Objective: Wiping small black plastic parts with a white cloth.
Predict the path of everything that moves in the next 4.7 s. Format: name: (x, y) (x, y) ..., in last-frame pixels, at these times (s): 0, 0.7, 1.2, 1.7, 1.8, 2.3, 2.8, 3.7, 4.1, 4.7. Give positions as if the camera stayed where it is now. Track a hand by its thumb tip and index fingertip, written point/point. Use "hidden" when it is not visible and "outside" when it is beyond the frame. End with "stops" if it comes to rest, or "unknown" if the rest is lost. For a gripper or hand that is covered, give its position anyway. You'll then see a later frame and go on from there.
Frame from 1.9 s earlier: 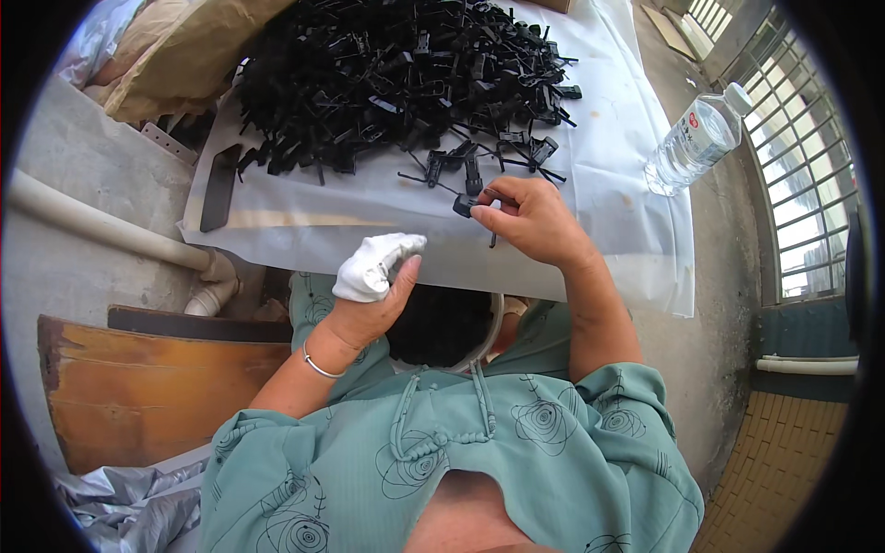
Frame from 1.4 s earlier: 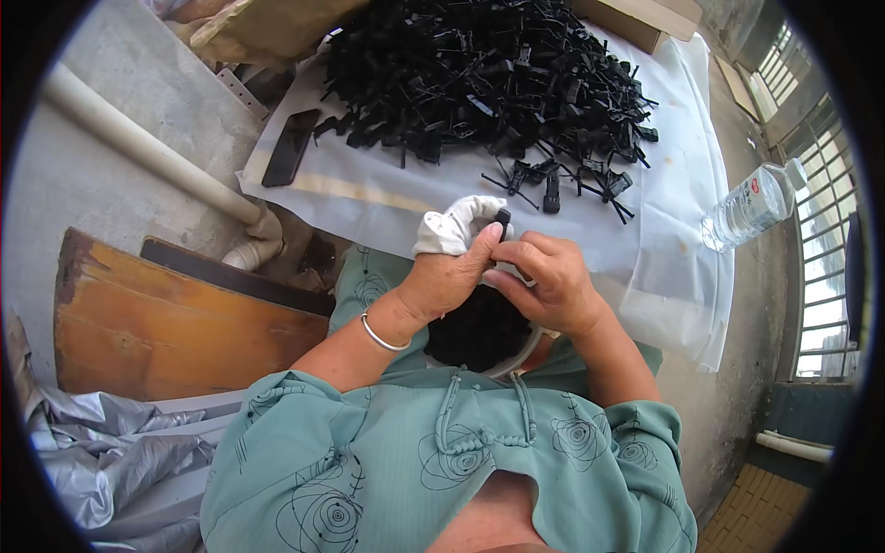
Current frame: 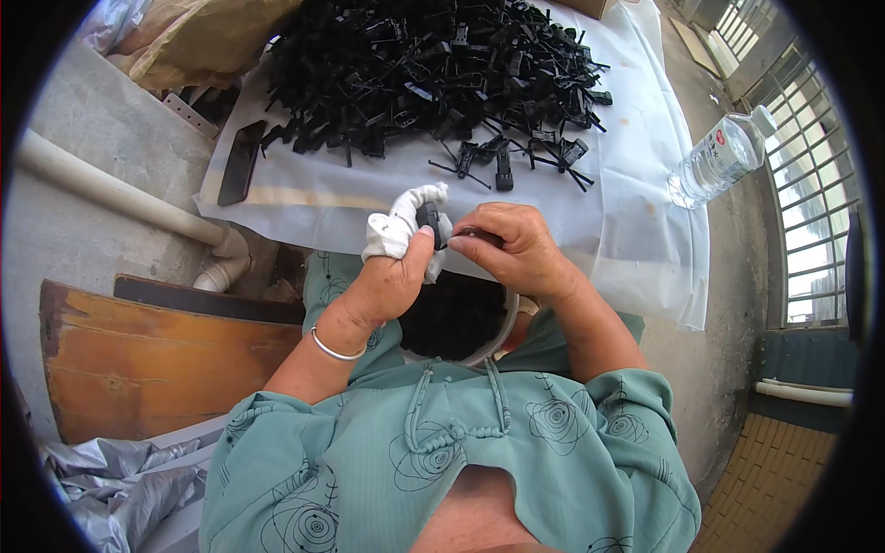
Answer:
small black plastic part: (467, 158) (467, 158) (467, 158) (467, 158) (467, 158) (467, 158) (467, 158) (436, 220) (461, 224) (451, 216)
left hand: (431, 227)/(439, 191) (440, 244)/(448, 219) (302, 230)/(323, 235) (298, 244)/(307, 246) (261, 235)/(276, 231) (235, 225)/(243, 221) (206, 209)/(206, 214) (439, 235)/(425, 210) (460, 237)/(454, 214) (450, 231)/(456, 203)
right hand: (454, 242)/(459, 232) (441, 230)/(453, 245) (482, 187)/(492, 185) (492, 191)/(504, 192) (494, 193)/(506, 195) (498, 195)/(507, 194) (499, 195)/(508, 194) (462, 254)/(472, 247) (462, 256)/(469, 253) (461, 223)/(468, 235)

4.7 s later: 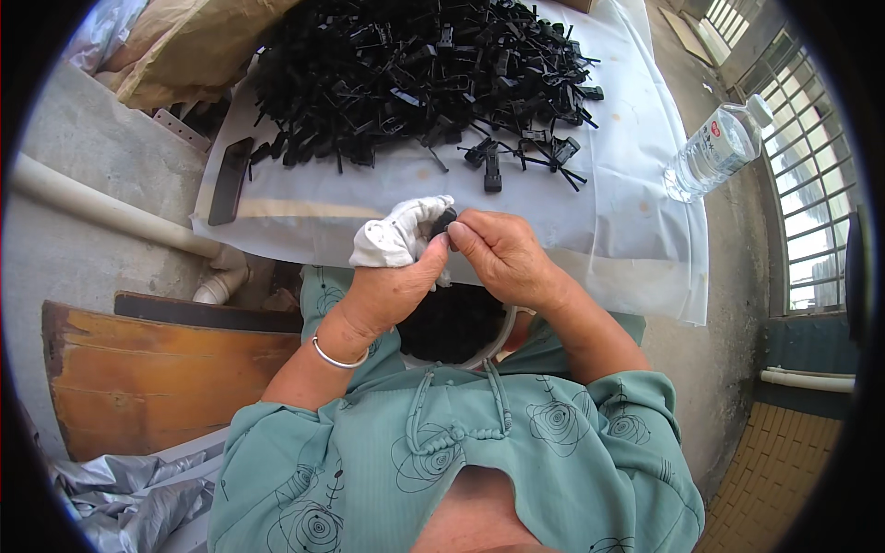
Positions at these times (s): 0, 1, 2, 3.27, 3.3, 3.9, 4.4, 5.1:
small black plastic part: (442, 223) (429, 226) (423, 225) hidden hidden hidden hidden hidden
small black plastic part: (492, 171) (492, 171) (492, 171) (448, 234) (448, 233) (426, 231) (407, 210) (427, 234)
small trimming knife: hidden hidden hidden (467, 218) (466, 216) (457, 228) (451, 237) (461, 230)
left hand: (443, 237)/(448, 208) (435, 237)/(431, 205) (429, 237)/(436, 210) (438, 233)/(442, 213) (442, 238)/(446, 216) (430, 239)/(428, 208) (416, 215)/(412, 193) (433, 246)/(445, 214)
right hand: (454, 228)/(462, 239) (437, 225)/(443, 244) (441, 237)/(452, 243) (437, 232)/(451, 228) (439, 226)/(453, 226) (433, 223)/(437, 243) (450, 239)/(450, 231) (441, 240)/(449, 235)

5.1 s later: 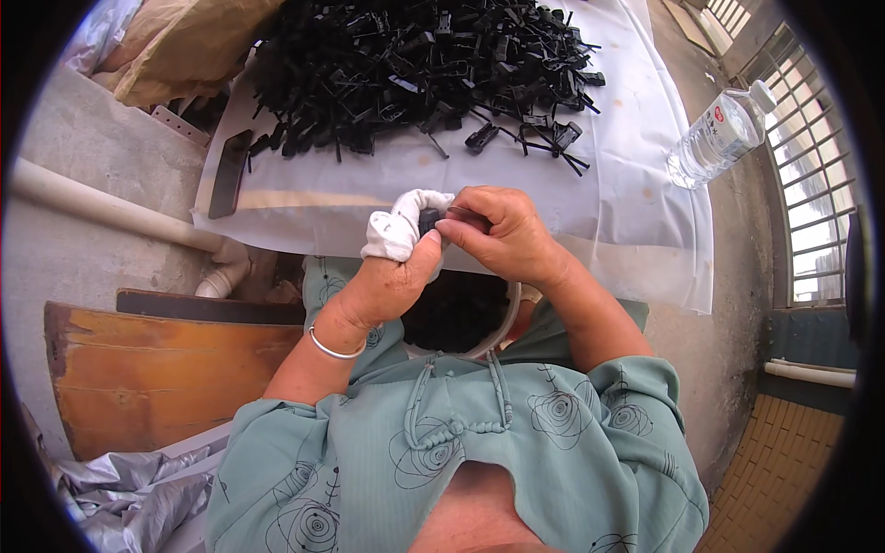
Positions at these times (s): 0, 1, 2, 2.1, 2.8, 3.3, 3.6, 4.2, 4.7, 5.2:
small black plastic part: (542, 129) (542, 129) (451, 220) (451, 220) (419, 204) (432, 216) (432, 225) (435, 221) hidden hidden
small black plastic part: (567, 137) (567, 137) (567, 137) (567, 137) (567, 137) (567, 137) (567, 137) (525, 151) (450, 179) (454, 219)
left hand: (436, 234)/(448, 201) (418, 215)/(424, 188) (445, 225)/(446, 199) (447, 229)/(449, 202) (428, 213)/(426, 183) (438, 229)/(447, 205) (433, 238)/(442, 215) (440, 235)/(453, 202) (365, 177)/(383, 178) (448, 226)/(453, 205)
right hand: (445, 227)/(452, 222) (534, 170)/(545, 168) (445, 217)/(466, 215) (449, 210)/(466, 216) (459, 238)/(459, 227) (449, 222)/(457, 223) (441, 229)/(452, 235) (527, 175)/(543, 176) (474, 222)/(482, 218) (452, 224)/(468, 217)

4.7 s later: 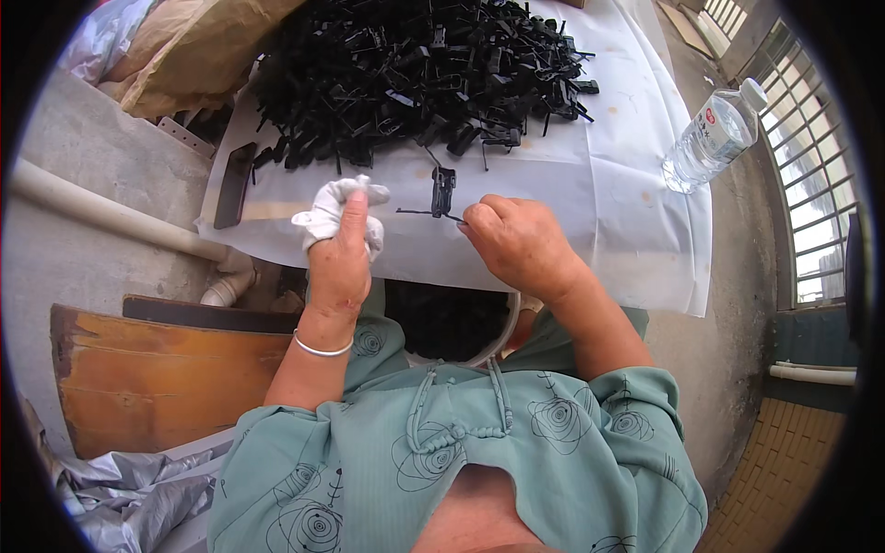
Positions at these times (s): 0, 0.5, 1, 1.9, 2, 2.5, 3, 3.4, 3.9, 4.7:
small black plastic part: (442, 191) (446, 229) (435, 227) (418, 225) (417, 225) (409, 245) hidden hidden hidden hidden
small black plastic part: (501, 135) (501, 135) (501, 135) (501, 135) (501, 135) (501, 135) (439, 199) (442, 225) (446, 226) (410, 211)
small trimming knife: hidden hidden hidden (456, 227) (456, 227) hidden hidden hidden (470, 210) (453, 215)
left hand: (360, 191)/(378, 191) (441, 237)/(447, 215) (437, 233)/(438, 205) (430, 239)/(440, 212) (429, 238)/(439, 212) (423, 239)/(424, 206) (410, 200)/(426, 191) (436, 226)/(437, 199) (441, 235)/(446, 205) (418, 221)/(413, 193)
right hand: (468, 232)/(475, 228) (446, 235)/(460, 227) (442, 226)/(450, 241) (440, 232)/(452, 233) (438, 233)/(448, 236) (481, 170)/(499, 174) (459, 235)/(463, 224) (441, 232)/(461, 215) (445, 212)/(460, 223) (435, 217)/(436, 221)

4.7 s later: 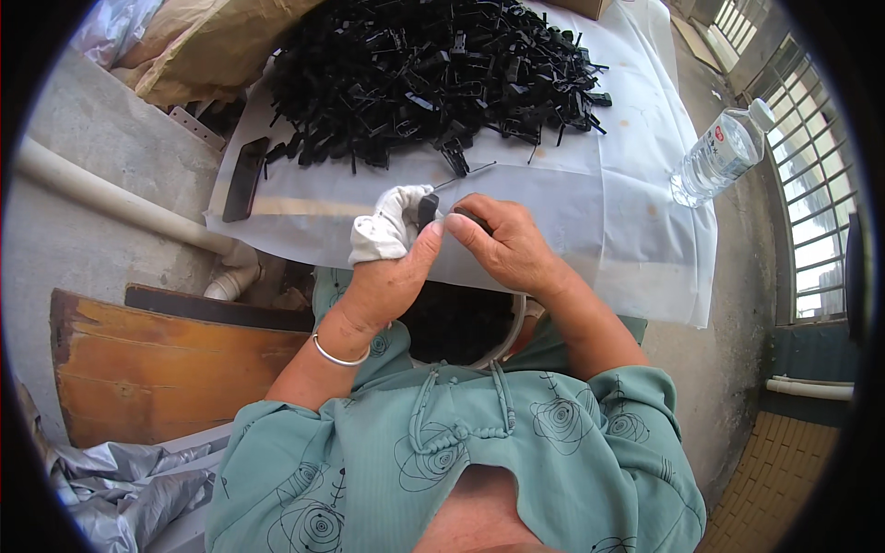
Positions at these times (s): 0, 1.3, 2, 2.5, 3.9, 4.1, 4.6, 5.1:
small black plastic part: (454, 156) (454, 156) (447, 221) (432, 220) (426, 260) hidden hidden hidden
small trimming knife: (467, 218) hidden (475, 203) hidden (460, 175) (451, 159) hidden hidden
left hand: (433, 223)/(429, 195) (426, 236)/(423, 206) (447, 228)/(453, 201) (437, 230)/(435, 201) (418, 242)/(416, 202) (400, 212)/(405, 193) (428, 304)/(439, 284) (458, 324)/(467, 296)
right hand: (450, 219)/(449, 223) (489, 172)/(494, 172) (452, 203)/(466, 210) (439, 212)/(442, 232) (447, 189)/(466, 194) (455, 167)/(470, 166) (444, 168)/(460, 160) (455, 170)/(462, 166)

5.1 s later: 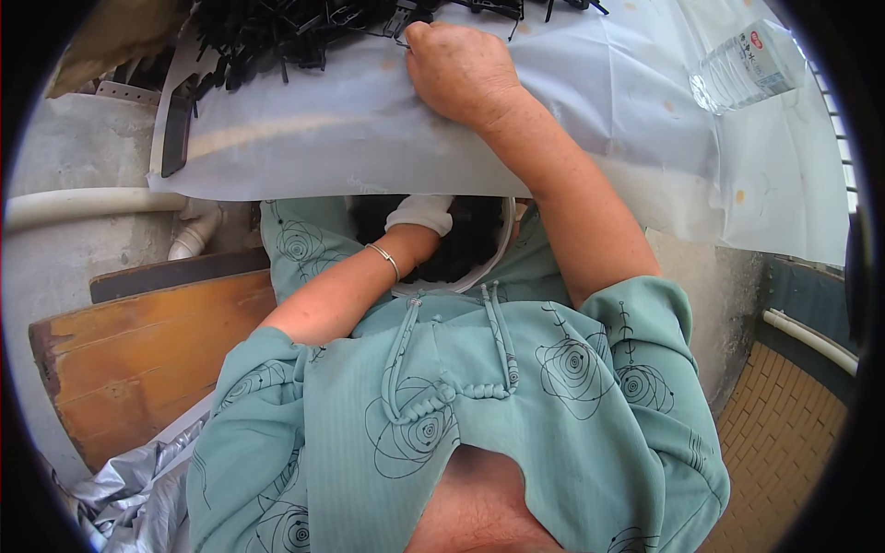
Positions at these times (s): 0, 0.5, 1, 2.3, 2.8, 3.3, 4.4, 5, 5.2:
small black plastic part: (398, 24) (340, 29) (273, 172) (298, 81) (318, 219) (348, 240) (352, 247) (387, 236) hidden
left hand: (442, 233)/(450, 201) (359, 210)/(366, 188) (318, 152)/(317, 118) (339, 74)/(344, 51) (371, 205)/(374, 159) (387, 213)/(385, 171) (397, 223)/(413, 185) (411, 218)/(412, 180) (405, 199)/(407, 179)
right hand: (421, 54)/(430, 50) (395, 70)/(405, 63) (449, 70)/(450, 67) (384, 112)/(378, 87) (390, 186)/(404, 189) (399, 190)/(416, 205) (411, 212)/(423, 210) (437, 172)/(452, 175) (492, 128)/(503, 110)

